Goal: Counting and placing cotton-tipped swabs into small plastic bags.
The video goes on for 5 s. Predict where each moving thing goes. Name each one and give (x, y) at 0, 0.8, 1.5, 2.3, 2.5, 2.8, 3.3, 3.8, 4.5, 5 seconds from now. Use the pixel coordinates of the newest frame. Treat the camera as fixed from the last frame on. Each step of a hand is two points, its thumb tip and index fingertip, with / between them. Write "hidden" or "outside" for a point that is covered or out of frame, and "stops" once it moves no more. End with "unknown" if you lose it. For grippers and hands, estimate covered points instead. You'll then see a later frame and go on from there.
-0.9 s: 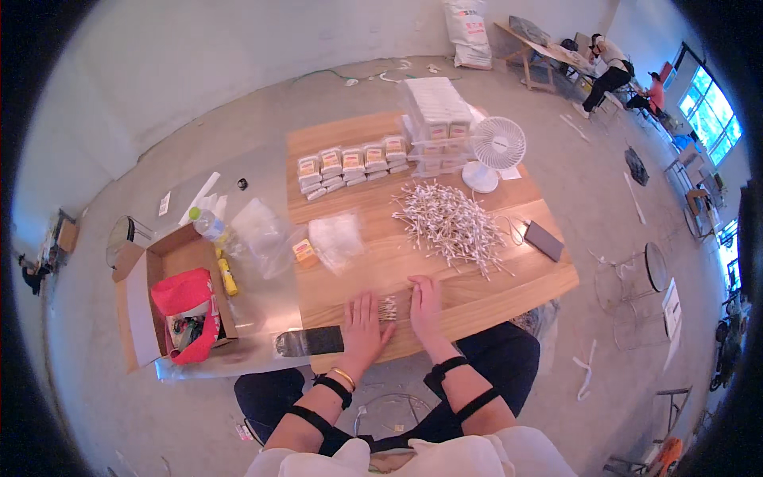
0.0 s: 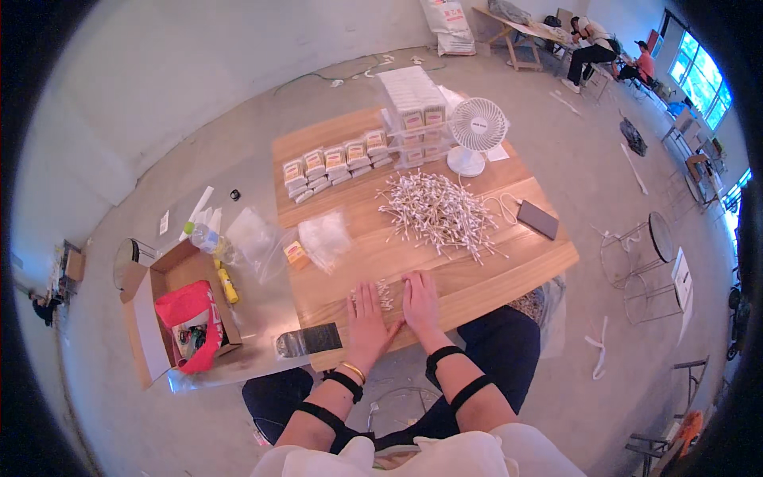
small bunch of cotton swabs: (377, 297) (369, 282) (375, 300) (373, 304) (373, 298) (371, 291) (373, 286) (373, 288) (367, 287) (374, 292)
left hand: (402, 318)/(370, 284) (395, 303)/(367, 271) (406, 329)/(378, 297) (407, 338)/(378, 307) (396, 313)/(367, 284) (390, 290)/(360, 264) (385, 291)/(362, 260) (383, 309)/(365, 277) (371, 288)/(352, 264) (386, 310)/(364, 281)
right hand: (408, 283)/(407, 278) (405, 281)/(404, 276) (405, 282)/(404, 278) (404, 280)/(405, 276) (405, 282)/(406, 277) (406, 281)/(406, 277) (405, 282)/(406, 276) (405, 283)/(405, 278) (370, 275)/(368, 258) (390, 286)/(385, 268)

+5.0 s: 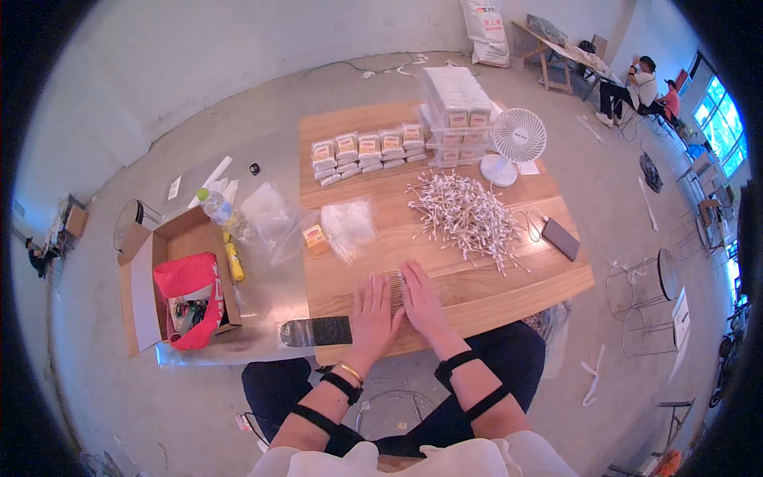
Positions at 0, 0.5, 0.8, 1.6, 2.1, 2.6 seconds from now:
small bunch of cotton swabs: (391, 290) (389, 293) (390, 298) (395, 305) stops
left hand: (401, 310)/(383, 278) (402, 323)/(383, 290) (401, 322)/(386, 291) (404, 327)/(387, 294) (403, 332)/(388, 298) (393, 328)/(371, 295)
right hand: (409, 286)/(405, 266) (398, 284)/(393, 273) (396, 286)/(394, 275) (407, 268)/(410, 262) (400, 281)/(401, 278) (397, 328)/(409, 289)

